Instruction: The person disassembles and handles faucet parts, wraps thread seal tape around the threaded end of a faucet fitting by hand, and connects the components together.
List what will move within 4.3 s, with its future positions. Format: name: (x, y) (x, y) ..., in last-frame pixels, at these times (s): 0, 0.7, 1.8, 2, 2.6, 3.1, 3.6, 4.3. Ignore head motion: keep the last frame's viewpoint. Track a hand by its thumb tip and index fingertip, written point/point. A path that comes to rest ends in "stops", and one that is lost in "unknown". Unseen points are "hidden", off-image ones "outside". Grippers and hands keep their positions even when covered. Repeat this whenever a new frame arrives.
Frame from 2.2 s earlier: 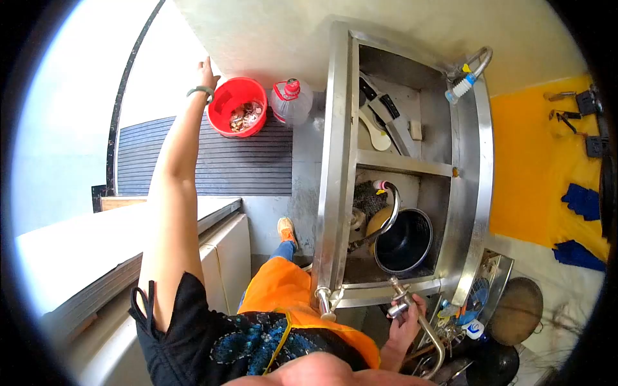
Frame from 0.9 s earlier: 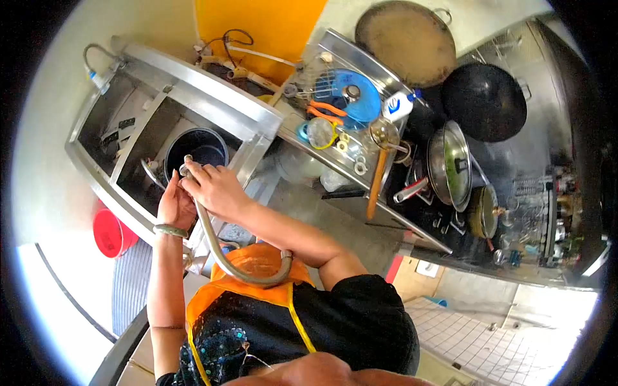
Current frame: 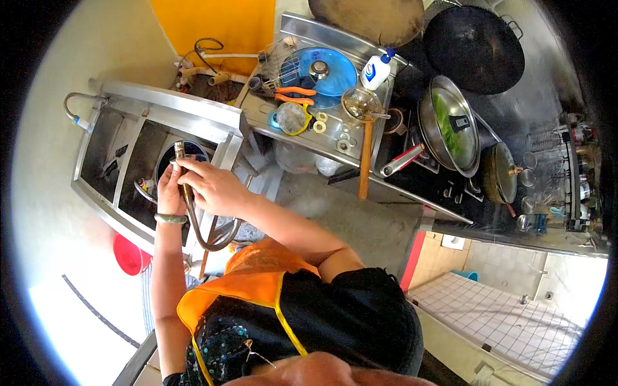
steel gooseneck faucet: (186, 189) (201, 222) (230, 206) (246, 180) (249, 149) (251, 148) (249, 152) (262, 142)
blue thread seal tape spool: (275, 121) (275, 121) (275, 121) (275, 121) (275, 121) (275, 121) (272, 115) (295, 132)
round metal flange ring: (182, 164) (202, 204) (237, 198) (252, 179) (254, 153) (257, 151) (255, 153) (268, 142)
small yellow-rimmed strainer: (293, 118) (293, 118) (293, 118) (293, 118) (309, 117) (325, 120) stops
left hand: (176, 164)/(186, 158) (201, 205)/(203, 195) (230, 203)/(230, 196) (249, 180)/(249, 175) (255, 148)/(250, 140) (257, 146)/(253, 140) (252, 148)/(252, 148) (262, 136)/(266, 137)
right hand: (194, 190)/(185, 179) (330, 222)/(330, 216) (267, 204)/(267, 198) (276, 155)/(280, 143) (317, 111)/(322, 108) (317, 126)/(318, 118) (273, 116)/(276, 110) (294, 106)/(282, 110)

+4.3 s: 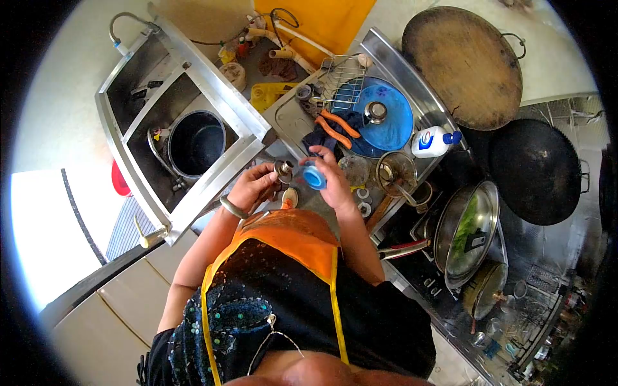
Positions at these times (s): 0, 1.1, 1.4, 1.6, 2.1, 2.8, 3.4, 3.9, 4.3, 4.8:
steel gooseneck faucet: (274, 178) (268, 186) (261, 188) (257, 187) (258, 177) (235, 176) (186, 214) (177, 228) (180, 230) (207, 240)
blue thread seal tape spool: (314, 177) (319, 165) (320, 163) (329, 159) (346, 151) (268, 185) (209, 223) (206, 229) (206, 228) (224, 248)
round metal flange ring: (283, 172) (287, 169) (310, 149) (333, 148) (327, 155) stops
left hand: (276, 173)/(281, 171) (272, 186)/(273, 189) (269, 186)/(269, 187) (268, 191)/(265, 187) (266, 179)/(257, 171) (260, 197)/(254, 171) (201, 224)/(198, 214) (193, 237)/(187, 226) (193, 239)/(191, 230) (215, 256)/(217, 246)
right hand: (323, 156)/(311, 150) (281, 177)/(280, 165) (302, 158)/(313, 146) (322, 155)/(338, 140) (330, 147)/(341, 142) (268, 161)/(257, 163) (202, 241)/(193, 228) (198, 247)/(195, 241) (192, 254)/(191, 250) (207, 252)/(210, 247)

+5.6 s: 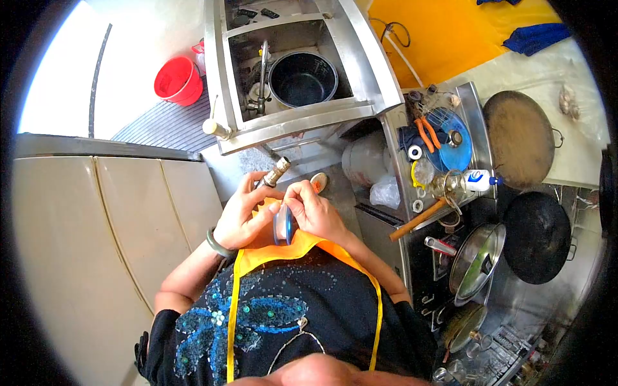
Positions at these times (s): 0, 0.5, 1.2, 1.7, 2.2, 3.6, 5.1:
steel gooseneck faucet: (267, 181) (275, 183) (272, 163) (263, 158) (273, 166) (275, 166) (277, 191)
blue thread seal tape spool: (283, 224) (285, 226) (297, 182) (302, 175) (308, 156) (305, 169) (304, 171)
left hand: (275, 209)/(279, 195) (283, 208)/(280, 206) (282, 179)/(280, 178) (273, 172)/(273, 171) (278, 168)/(277, 143) (281, 150)/(282, 169) (277, 178)/(289, 181)
right hand: (287, 200)/(292, 193) (285, 196)/(289, 187) (283, 192)/(285, 178) (287, 175)/(289, 175) (296, 150)/(301, 149) (293, 169)/(298, 161) (292, 173)/(296, 165)

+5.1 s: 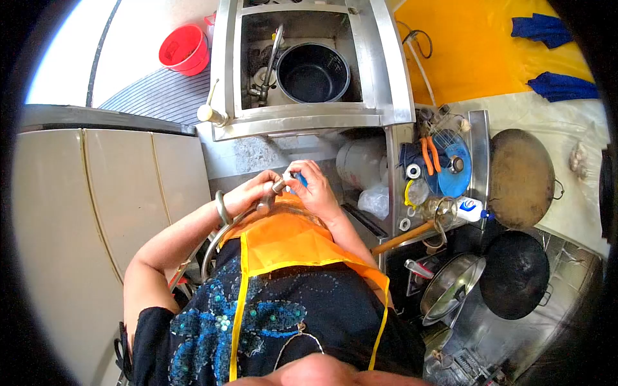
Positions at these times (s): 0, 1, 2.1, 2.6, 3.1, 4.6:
steel gooseneck faucet: (267, 196) (261, 200) (269, 197) (274, 179) stops
blue thread seal tape spool: (299, 179) (302, 180) (306, 178) (310, 171) (311, 171) (309, 165)
left hand: (270, 185)/(282, 185) (258, 205)/(282, 180) (271, 187)/(285, 178) (280, 191)/(281, 173) (275, 179)/(279, 163) (279, 182)/(276, 170)
right hand: (286, 181)/(292, 170) (289, 192)/(288, 169) (292, 182)/(293, 174) (296, 170)/(301, 164) (295, 181)/(299, 157) (294, 163)/(303, 159)

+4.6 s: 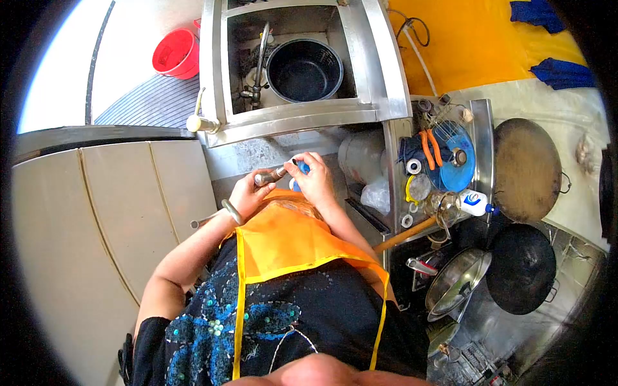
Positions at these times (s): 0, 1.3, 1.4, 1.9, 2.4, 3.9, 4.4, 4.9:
steel gooseneck faucet: (267, 179) (271, 166) (272, 167) (269, 164) (270, 162) (270, 192) (286, 176) (275, 165)
blue thread seal tape spool: (302, 167) (315, 158) (315, 158) (314, 157) (314, 160) (312, 175) stops
left hand: (273, 185)/(270, 173) (278, 183)/(273, 156) (272, 178)/(273, 157) (270, 176)/(274, 162) (263, 165)/(273, 171) (255, 168)/(274, 181) (288, 191)/(292, 163) (276, 174)/(270, 160)
right hand: (286, 166)/(296, 161) (300, 154)/(305, 152) (299, 153)/(305, 151) (298, 160)/(305, 146) (295, 164)/(303, 148) (298, 175)/(301, 167) (306, 165)/(302, 167) (311, 155)/(308, 157)

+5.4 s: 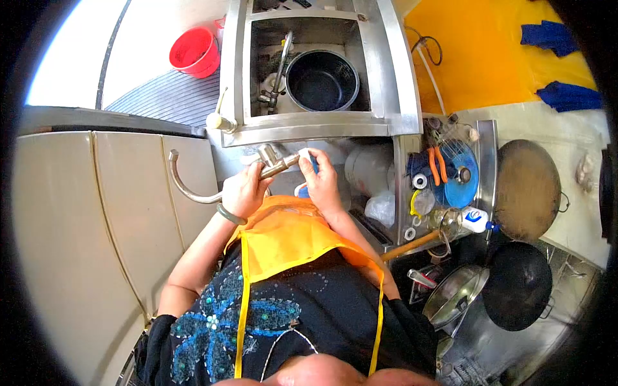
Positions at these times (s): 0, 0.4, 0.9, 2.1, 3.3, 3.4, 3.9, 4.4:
steel gooseneck faucet: (271, 170) (262, 179) (259, 184) (271, 194) (283, 195) (282, 195) (280, 186) (281, 196)
blue thread seal tape spool: (313, 164) (302, 171) (300, 179) (313, 197) (323, 188) (323, 187) (320, 185) (319, 190)
left hand: (269, 180)/(261, 166) (258, 189)/(255, 184) (254, 194)/(249, 188) (261, 195)/(260, 191) (276, 206)/(276, 193) (275, 198)/(275, 194) (266, 174)/(261, 189) (277, 185)/(282, 202)
right hand: (301, 160)/(304, 154) (288, 169)/(290, 157) (287, 176)/(288, 165) (299, 197)/(304, 184) (311, 181)/(316, 184) (311, 180)/(315, 183) (308, 183)/(316, 175) (303, 193)/(310, 179)

